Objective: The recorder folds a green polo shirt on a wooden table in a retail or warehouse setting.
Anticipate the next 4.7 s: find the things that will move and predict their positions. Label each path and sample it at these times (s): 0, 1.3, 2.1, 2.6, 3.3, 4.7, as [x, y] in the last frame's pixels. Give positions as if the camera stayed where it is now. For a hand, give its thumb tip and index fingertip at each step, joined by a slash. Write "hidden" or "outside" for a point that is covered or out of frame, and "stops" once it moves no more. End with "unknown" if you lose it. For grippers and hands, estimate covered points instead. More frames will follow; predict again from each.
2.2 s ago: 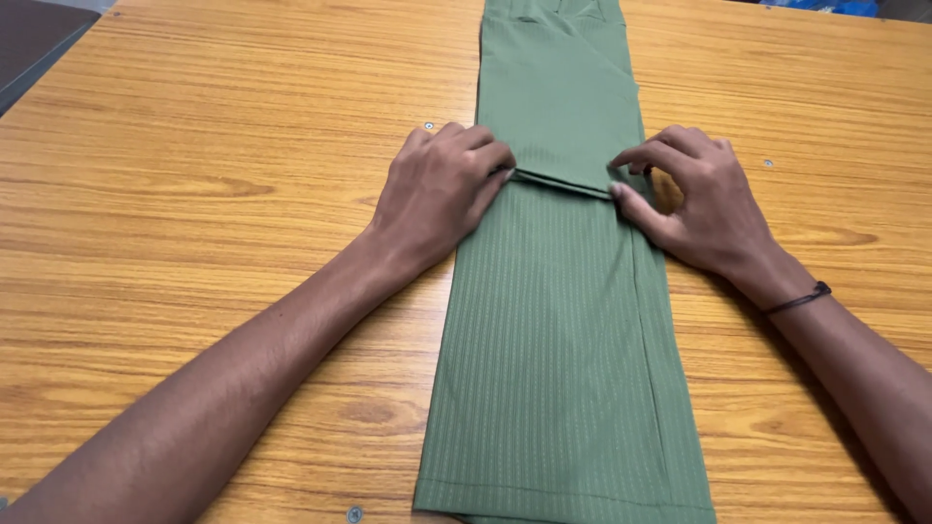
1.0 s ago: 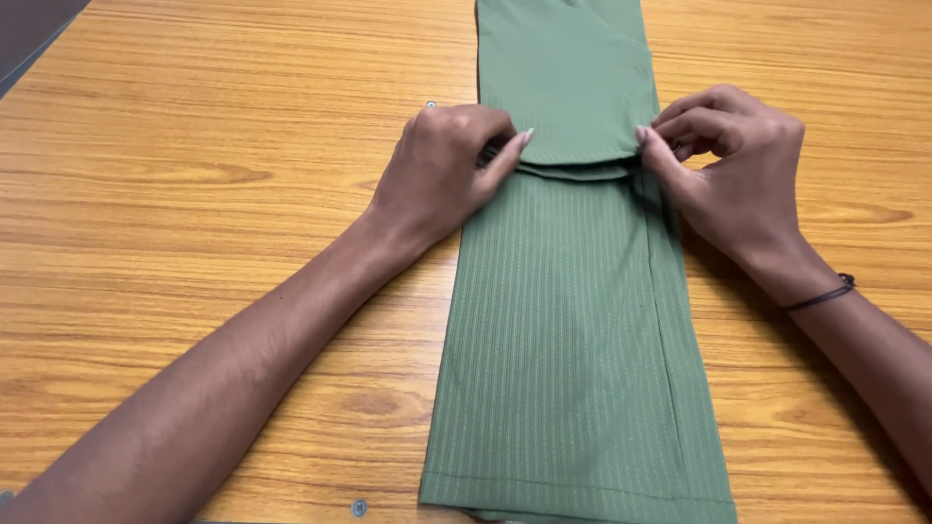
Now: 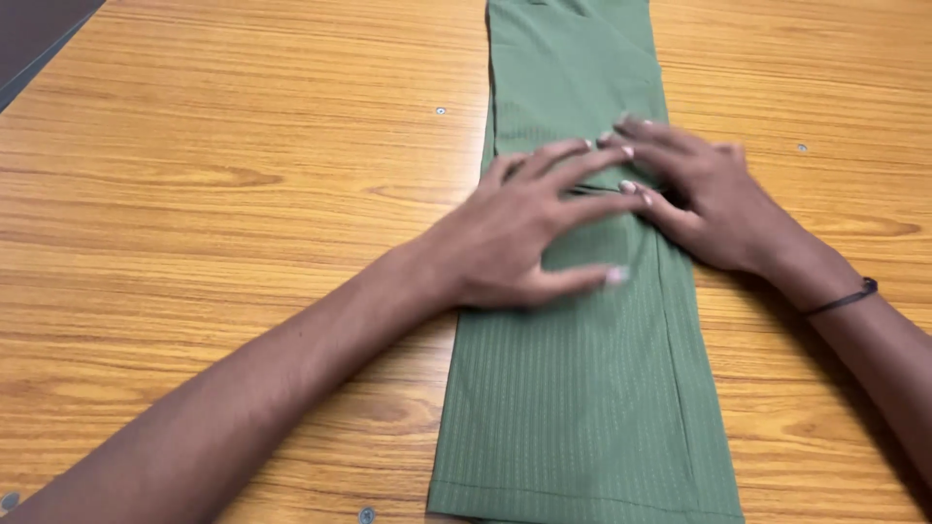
green polo shirt: [585, 240] [490, 165] [445, 160] [435, 157] [439, 155] [439, 163]
left hand: [608, 268]/[626, 196] [246, 254]/[286, 171] [393, 217]/[402, 198] [371, 213]/[370, 187] [365, 215]/[364, 188] [365, 201]/[368, 128]
right hand: [635, 193]/[620, 137] [657, 142]/[681, 122] [694, 159]/[692, 150] [705, 168]/[708, 143] [707, 172]/[714, 158] [683, 188]/[679, 124]

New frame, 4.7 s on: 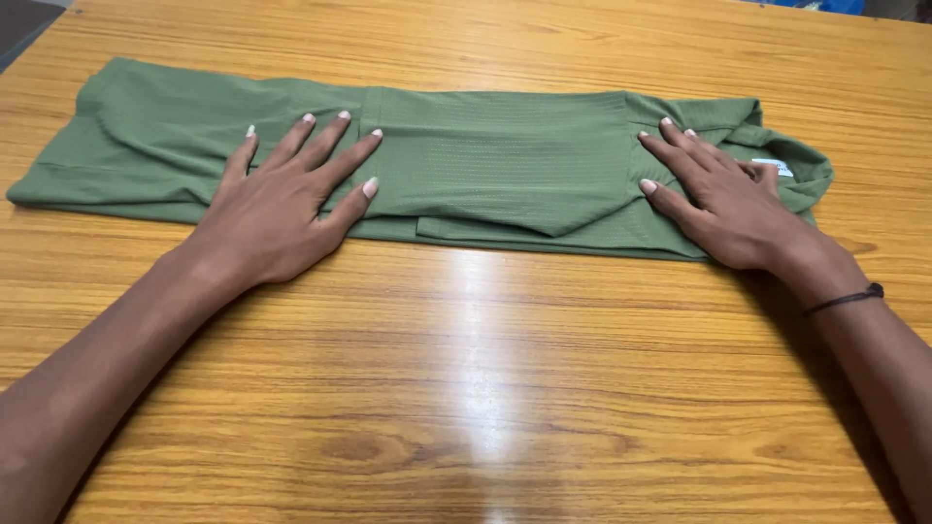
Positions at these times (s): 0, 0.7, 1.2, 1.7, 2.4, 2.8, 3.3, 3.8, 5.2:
green polo shirt: [434, 166] [534, 166] [542, 171] [548, 178] [499, 179] [488, 187] [468, 202] [465, 198] [576, 210]
left hand: [366, 195]/[371, 133] [261, 142]/[226, 110] [238, 137]/[196, 78] [233, 122]/[230, 87] [152, 122]/[132, 72] [171, 126]/[104, 128] [143, 123]/[115, 142] [170, 15]/[163, 17] [514, 240]/[506, 198]
right hand: [652, 192]/[650, 138] [745, 195]/[742, 148] [702, 177]/[695, 132] [668, 209]/[661, 156] [601, 240]/[593, 176] [594, 227]/[597, 165] [595, 229]/[606, 160] [595, 231]/[596, 171] [599, 207]/[603, 148]

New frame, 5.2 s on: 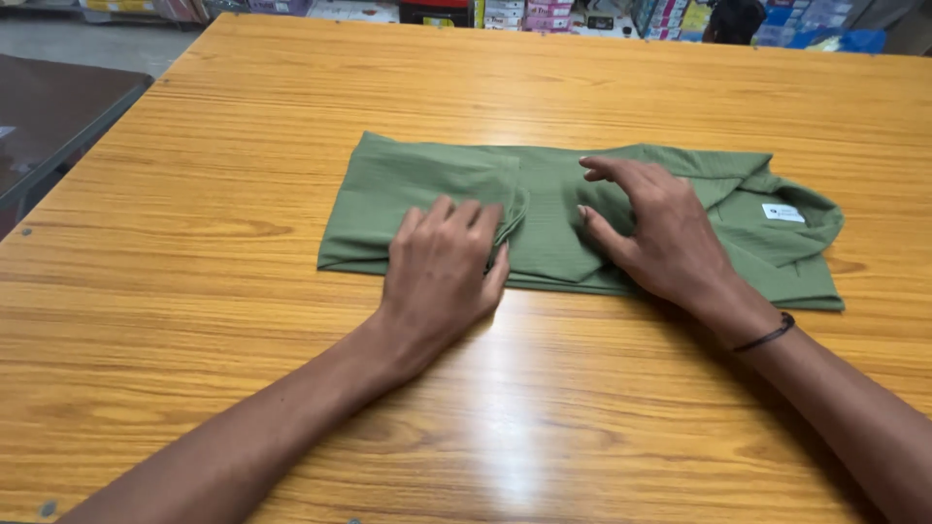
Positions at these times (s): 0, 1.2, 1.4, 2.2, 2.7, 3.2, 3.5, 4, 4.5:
green polo shirt: [561, 218] [595, 237] [592, 249] [616, 246] [582, 299] [594, 301] [527, 254] [490, 245] [492, 255]
left hand: [503, 250]/[493, 210] [545, 276]/[564, 235] [491, 218]/[496, 186] [376, 176]/[378, 148] [498, 271]/[520, 224] [512, 307]/[538, 256] [462, 280]/[468, 228] [455, 263]/[456, 203] [418, 468]/[463, 410]
right hand: [584, 215]/[585, 158] [524, 150]/[515, 143] [515, 182]/[515, 161] [482, 252]/[494, 178] [590, 392]/[523, 321] [601, 469]/[552, 353] [581, 381]/[517, 302] [581, 374]/[522, 302] [599, 480]/[572, 430]

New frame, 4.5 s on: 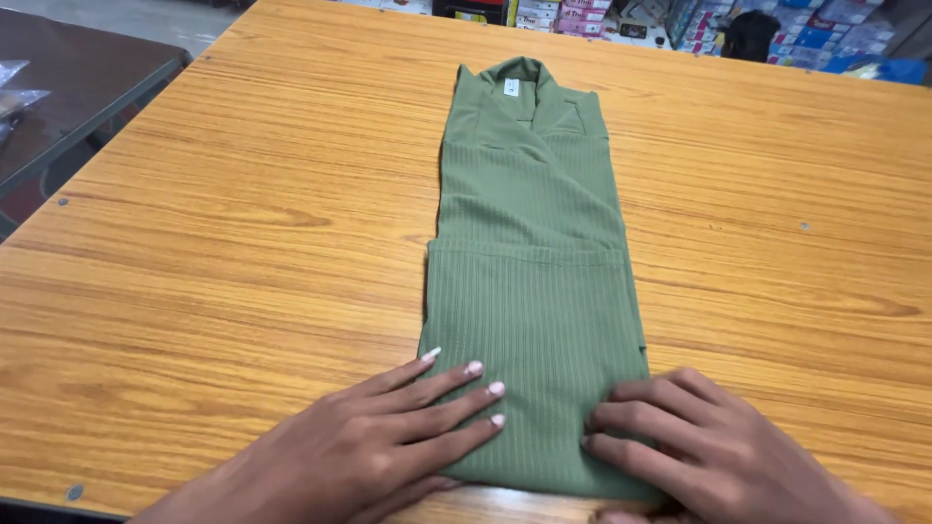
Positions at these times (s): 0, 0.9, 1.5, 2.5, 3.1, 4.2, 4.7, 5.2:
green polo shirt: [532, 262] [535, 395] [557, 293] [532, 280] [579, 282] [554, 286] [567, 261] [565, 216]
right hand: [628, 507]/[601, 450] [804, 473]/[777, 423] [605, 187]/[599, 180] [514, 362]/[536, 256] [657, 282]/[641, 214] [607, 337]/[587, 224] [613, 348]/[597, 232] [605, 295]/[595, 239]

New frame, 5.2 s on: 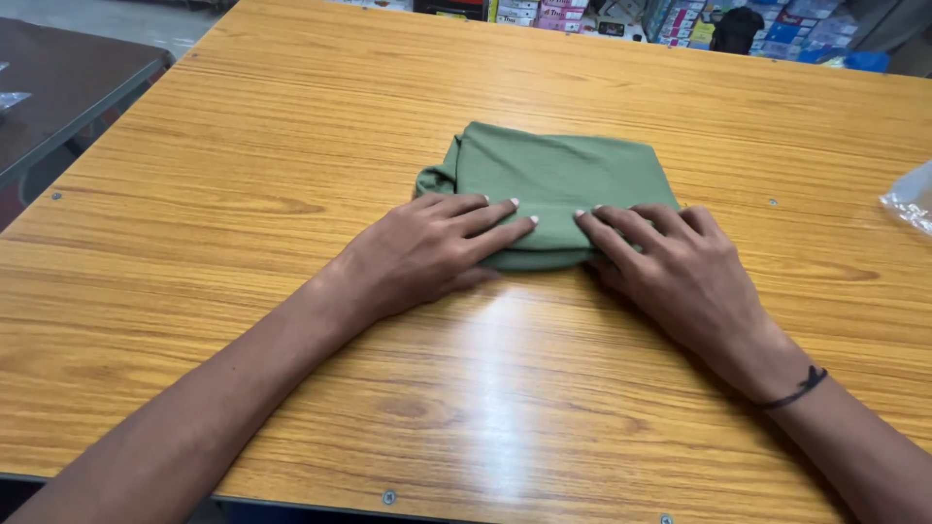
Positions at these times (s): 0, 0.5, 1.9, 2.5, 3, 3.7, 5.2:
green polo shirt: [553, 196] [554, 185] [552, 314] [561, 308] [558, 300] [556, 300] [564, 241]
left hand: [501, 288]/[528, 221] [490, 228]/[536, 204] [486, 182]/[488, 181] [482, 204]/[484, 190] [484, 199]/[479, 185] [485, 193]/[480, 178] [462, 230]/[460, 180]
right hand: [593, 274]/[583, 219] [573, 281]/[593, 195] [618, 248]/[610, 210] [616, 244]/[617, 214] [618, 241]/[628, 202] [616, 241]/[625, 205] [651, 282]/[640, 236]

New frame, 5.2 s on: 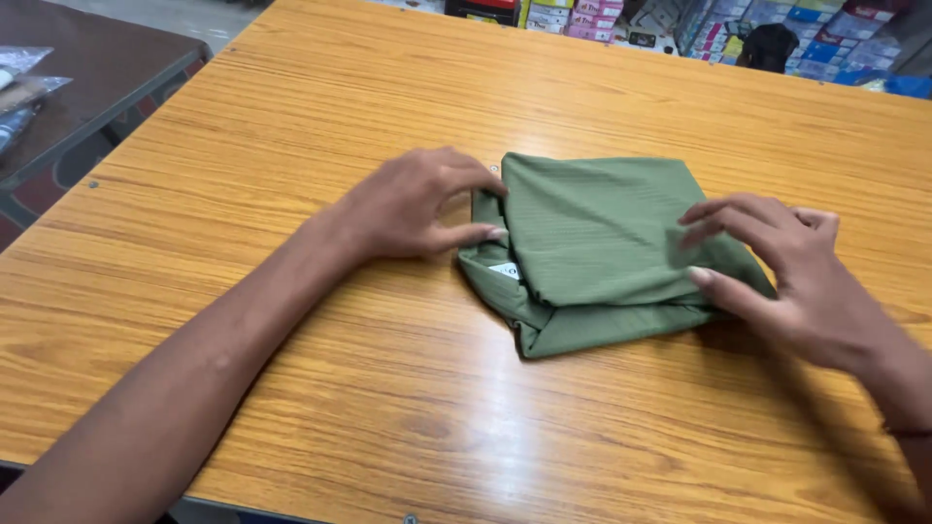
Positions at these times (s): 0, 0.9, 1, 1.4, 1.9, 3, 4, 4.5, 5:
green polo shirt: [604, 255] [609, 232] [607, 232] [633, 240] [663, 252] [548, 219] [622, 223] stops
left hand: [499, 239]/[499, 188] [512, 194]/[532, 182] [519, 190]/[545, 170] [556, 245]/[580, 194] [538, 288]/[547, 233] [493, 219]/[496, 182] [511, 268]/[522, 194] [554, 320]/[580, 263] [536, 275]/[568, 247]
right hand: [695, 302]/[684, 253] [561, 324]/[542, 276] [558, 318]/[563, 264] [742, 189]/[773, 181] [898, 210]/[923, 205] [636, 276]/[646, 218] outside [777, 236]/[790, 196] [782, 237]/[783, 203]

